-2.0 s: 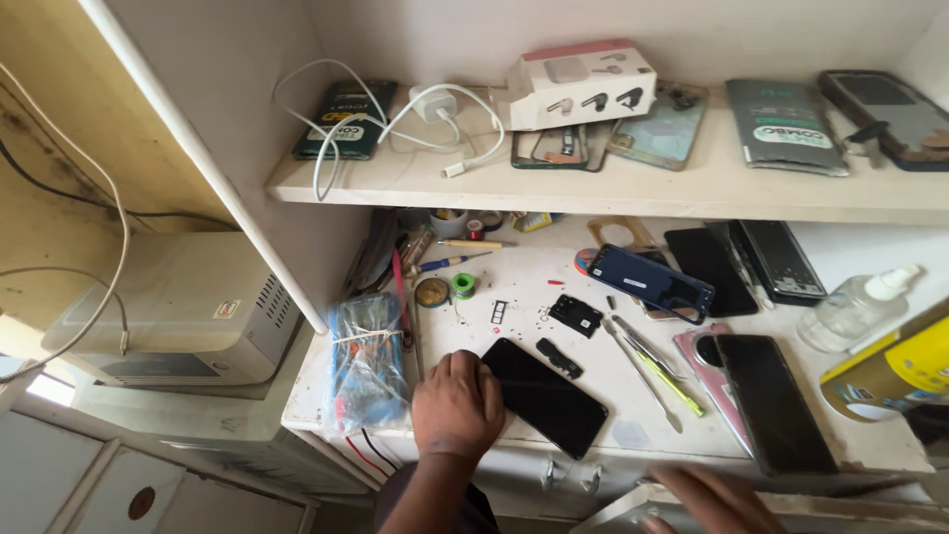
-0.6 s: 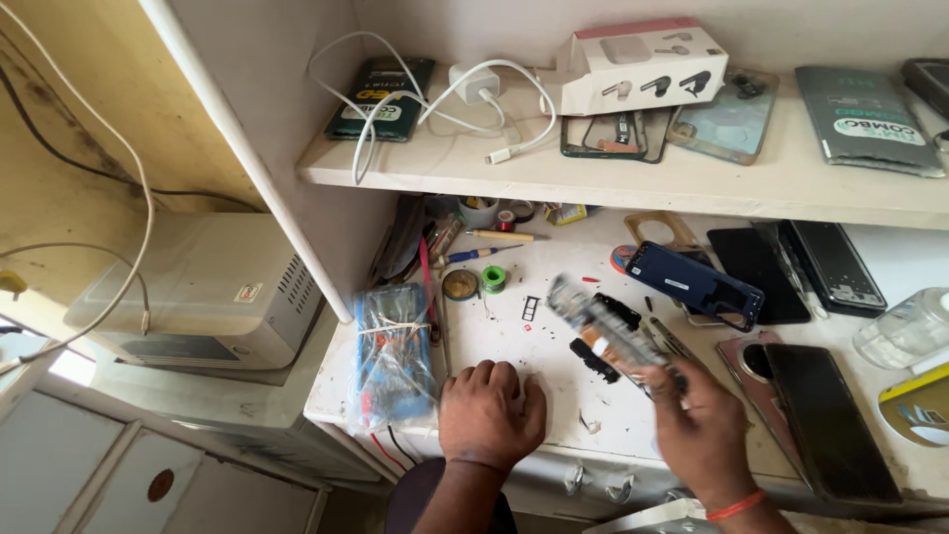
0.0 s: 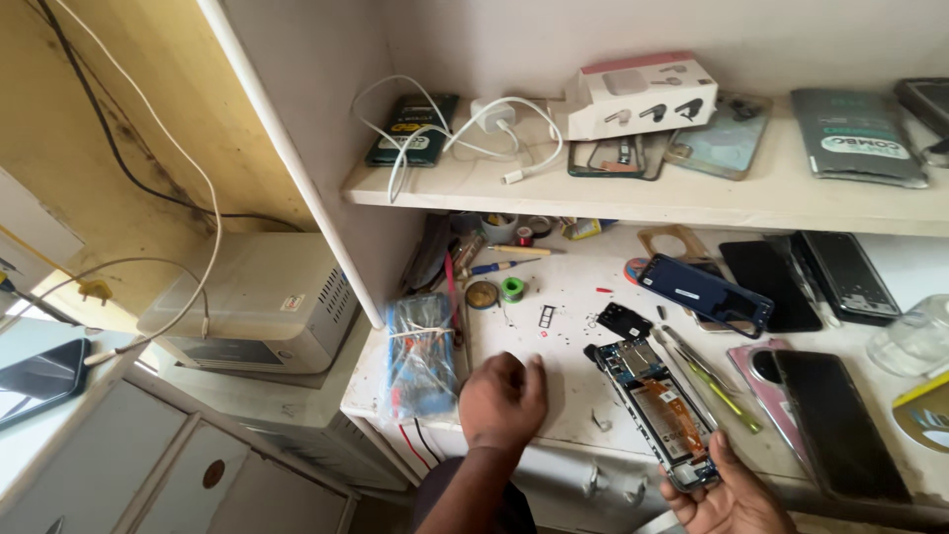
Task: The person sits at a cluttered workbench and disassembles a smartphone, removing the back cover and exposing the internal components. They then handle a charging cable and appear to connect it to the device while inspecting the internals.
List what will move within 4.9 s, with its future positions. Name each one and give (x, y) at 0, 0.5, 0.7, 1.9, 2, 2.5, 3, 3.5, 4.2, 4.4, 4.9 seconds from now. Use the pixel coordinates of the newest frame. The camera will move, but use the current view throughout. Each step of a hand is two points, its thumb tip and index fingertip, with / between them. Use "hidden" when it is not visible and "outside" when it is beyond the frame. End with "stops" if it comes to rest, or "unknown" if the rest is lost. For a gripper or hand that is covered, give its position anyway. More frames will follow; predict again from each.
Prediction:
opened smartphone with orange ribbon cable: (661, 412) (651, 463) (630, 495) outside outside outside outside outside outside outside outside
left hand: (536, 362)/(522, 384) (582, 445)/(641, 433) (572, 453)/(654, 447) outside outside outside/(629, 528) outside/(646, 529) outside outside outside (583, 519)/(684, 529)
right hand: (724, 439)/(687, 439) (711, 498)/(658, 482) outside/(659, 506) outside outside outside outside outside outside outside outside

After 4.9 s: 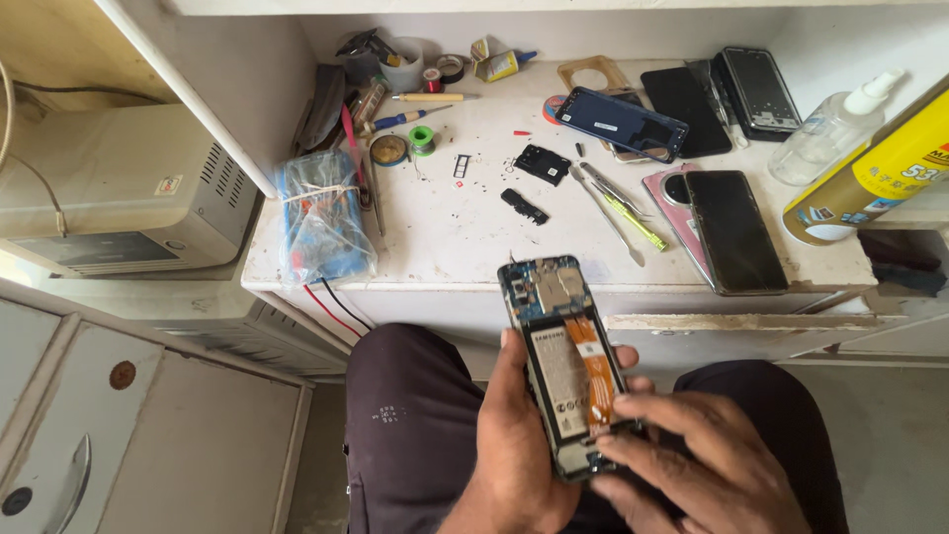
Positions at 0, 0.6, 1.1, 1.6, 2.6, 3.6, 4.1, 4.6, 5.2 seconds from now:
opened smartphone with orange ribbon cable: (566, 365) (545, 275) (540, 257) (536, 266) (532, 268) (591, 262) (602, 263) (602, 266) (587, 272)
left hand: (505, 340)/(596, 333) (503, 261)/(565, 256) (527, 255)/(530, 266) (519, 280)/(524, 280) (519, 280)/(519, 283) (507, 266)/(511, 248) (523, 268)/(528, 250) (516, 266)/(524, 252) (498, 264)/(501, 262)
right hand: (603, 487)/(604, 437) (591, 347)/(586, 319) (615, 286)/(601, 269) (601, 307)/(611, 283) (600, 312)/(592, 283) (662, 288)/(657, 296) (670, 294)/(664, 296) (674, 299)/(669, 299) (664, 308)/(666, 310)

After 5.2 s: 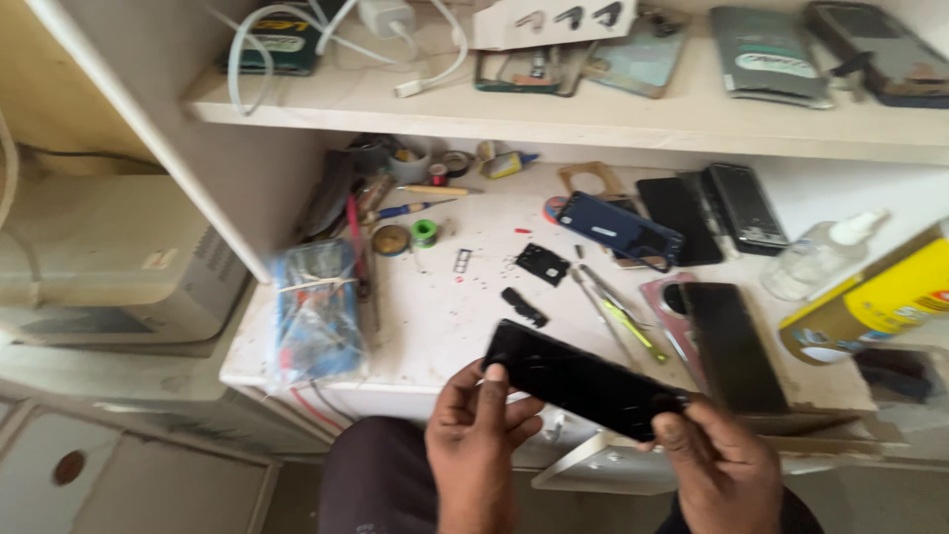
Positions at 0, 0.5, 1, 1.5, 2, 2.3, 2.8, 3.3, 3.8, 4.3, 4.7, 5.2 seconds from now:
opened smartphone with orange ribbon cable: (584, 381) (568, 396) (567, 400) (500, 423) (497, 418) (540, 385) (534, 368) (534, 361) stops
blue multimeter in plastic bag: (317, 311) (317, 311) (317, 311) (317, 311) (317, 311) (317, 311) (317, 311) (317, 311) (317, 311) (317, 311) (320, 307) (246, 288)
left hand: (494, 372)/(496, 367) (486, 377)/(494, 384) (484, 375)/(495, 385) (436, 380)/(486, 360) (469, 384)/(478, 381) (491, 373)/(493, 394) (486, 385)/(469, 408) (489, 385)/(467, 405) (482, 375)/(461, 384) (451, 374)/(431, 381) (387, 349)/(301, 311) (210, 310)/(218, 311)
right hand: (663, 423)/(665, 424) (664, 442)/(647, 391) (656, 456)/(643, 402) (576, 486)/(553, 470) (583, 437)/(577, 423) (619, 393)/(610, 371) (589, 390)/(609, 354) (582, 399)/(600, 349) (579, 402)/(595, 350) (572, 399)/(594, 345) stops

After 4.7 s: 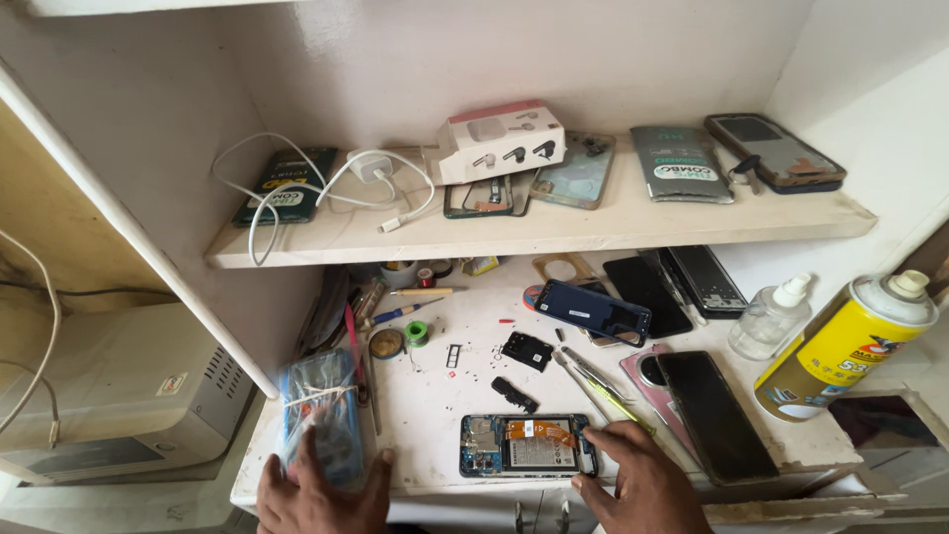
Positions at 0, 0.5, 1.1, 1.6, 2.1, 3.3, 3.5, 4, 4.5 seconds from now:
blue multimeter in plastic bag: (322, 418) (253, 406) (211, 471) (259, 467) (280, 463) (302, 433) stops
black smartphone in dark case: (715, 415) (715, 415) (715, 415) (715, 415) (715, 415) (714, 409) (722, 401) (721, 394) (721, 388)
pink smartphone with round camera: (660, 400) (660, 400) (660, 400) (660, 400) (660, 400) (660, 400) (660, 400) (660, 400) (692, 395)
left hand: (389, 452)/(305, 423) (218, 433)/(224, 432) outside/(188, 528) (261, 521)/(222, 508) (307, 509)/(254, 488) (437, 482)/(396, 433) (474, 446)/(450, 399) stops
right hand: (574, 485)/(588, 427) (574, 482)/(586, 422) (576, 483)/(590, 423) (573, 484)/(589, 424) (574, 482)/(589, 426) (690, 482)/(716, 425) (732, 454)/(738, 414) (731, 446)/(745, 409) (735, 444)/(739, 396)

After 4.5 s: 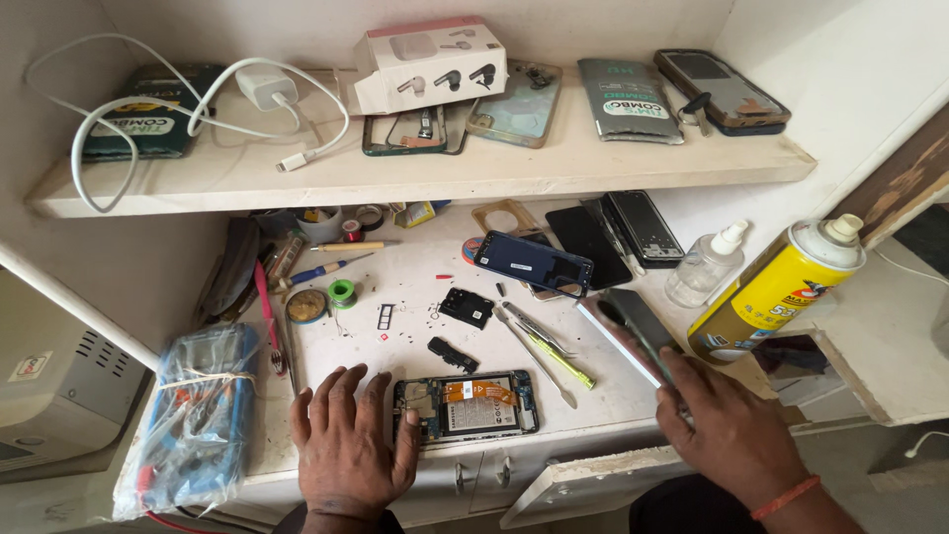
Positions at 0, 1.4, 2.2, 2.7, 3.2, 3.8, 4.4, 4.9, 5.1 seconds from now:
black smartphone in dark case: (652, 340) (665, 339) (671, 367) (663, 349) (656, 332) (747, 431) (862, 356) (837, 333) (837, 333)
pink smartphone with round camera: (629, 350) (627, 351) (656, 359) stops
dark blue phone back cover: (534, 263) (534, 263) (584, 226) (591, 242) (580, 243) stops
right hand: (664, 393)/(670, 348) (652, 402)/(655, 373) (615, 253)/(616, 246) (609, 285)/(614, 274) (639, 355)/(668, 320) (763, 469)/(784, 416) (819, 415)/(835, 379) (767, 385)/(775, 353) (671, 370)/(672, 335)

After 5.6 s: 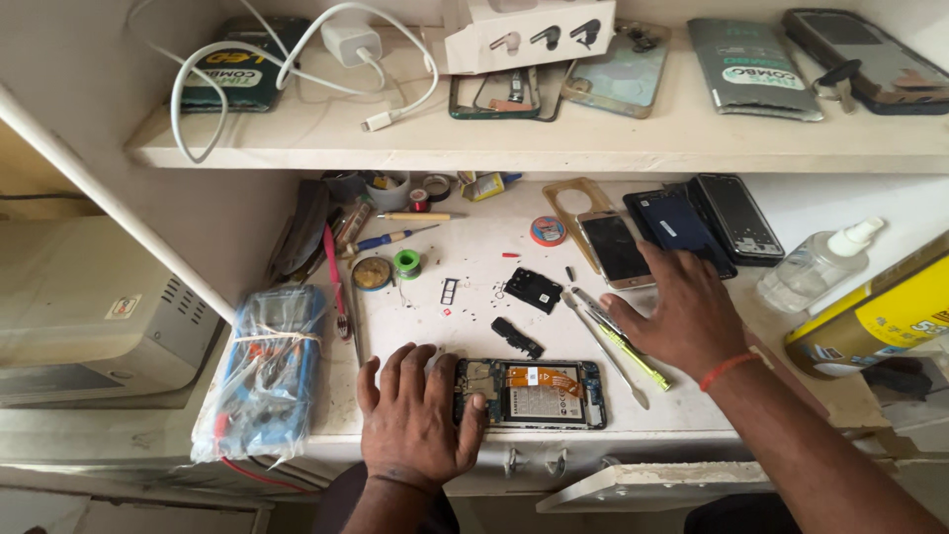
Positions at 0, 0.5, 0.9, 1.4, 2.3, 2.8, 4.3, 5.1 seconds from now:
pink smartphone with round camera: (746, 364) (746, 364) (746, 364) (746, 364) (746, 364) (746, 364) (777, 360) (751, 355)
gold smartphone: (615, 248) (613, 248) (667, 210) (613, 254) (604, 236) (634, 217) (615, 233) (615, 233)
yellowed clear phone case: (580, 208) (580, 208) (580, 208) (580, 208) (577, 206) (603, 204) (595, 208) (595, 208)
right hand: (608, 302)/(643, 242) (603, 286)/(640, 240) (700, 224)/(688, 231) (629, 287)/(640, 250) (595, 273)/(627, 249) (631, 240)/(662, 238) (810, 424)/(817, 382) (777, 437)/(791, 395)

